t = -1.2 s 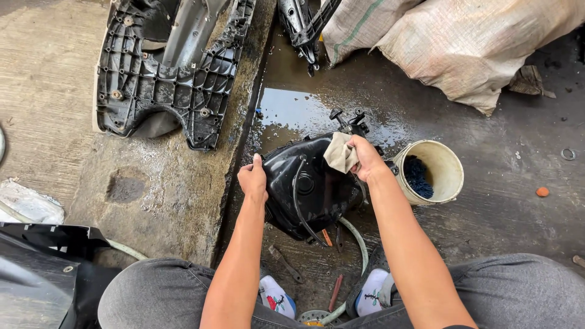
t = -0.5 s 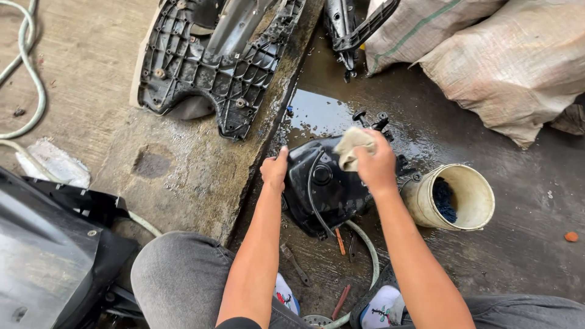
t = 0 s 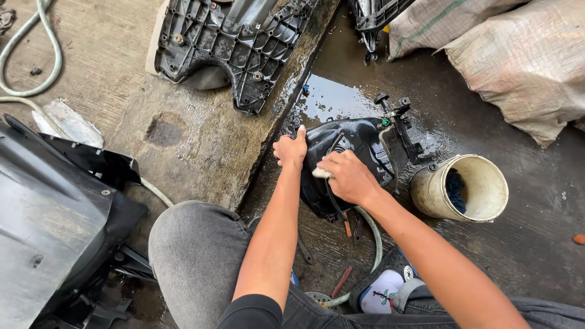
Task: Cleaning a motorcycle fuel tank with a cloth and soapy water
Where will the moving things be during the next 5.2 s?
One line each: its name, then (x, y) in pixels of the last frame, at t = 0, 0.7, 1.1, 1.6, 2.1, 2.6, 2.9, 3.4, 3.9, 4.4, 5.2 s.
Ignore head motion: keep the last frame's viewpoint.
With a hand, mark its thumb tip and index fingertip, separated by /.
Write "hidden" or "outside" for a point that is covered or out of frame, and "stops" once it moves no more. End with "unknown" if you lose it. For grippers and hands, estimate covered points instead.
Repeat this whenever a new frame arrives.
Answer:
beige cloth: (324, 172) (434, 192) (471, 159) (471, 155) (476, 156) (478, 156) (477, 128) (400, 112) (375, 132) (396, 158) (350, 137)
left hand: (303, 127)/(290, 136) (307, 126)/(304, 137) (304, 120)/(306, 135) (305, 120)/(306, 134) (394, 180)/(400, 174) (396, 176)/(397, 181) (428, 135)/(426, 115) (334, 131)/(326, 123) (332, 171)/(321, 126) (334, 168)/(323, 124) (315, 160)/(301, 144)
right hand: (334, 178)/(322, 170) (454, 198)/(426, 182) (487, 169)/(467, 148) (485, 165)/(466, 144) (493, 165)/(475, 144) (498, 166)/(475, 148) (480, 139)/(478, 110) (402, 117)/(398, 93) (384, 139)/(364, 133) (407, 168)/(388, 163) (358, 147)/(345, 127)

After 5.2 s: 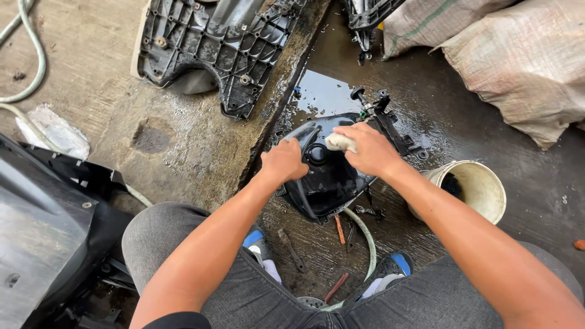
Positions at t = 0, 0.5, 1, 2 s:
beige cloth: (340, 143) (320, 148) (299, 168) (315, 172)
left hand: (305, 166)/(291, 150) (296, 147)/(291, 142) (295, 140)/(291, 136) (300, 150)/(293, 141)
right hand: (348, 152)/(335, 132) (327, 160)/(320, 143) (318, 174)/(299, 162) (336, 176)/(308, 163)

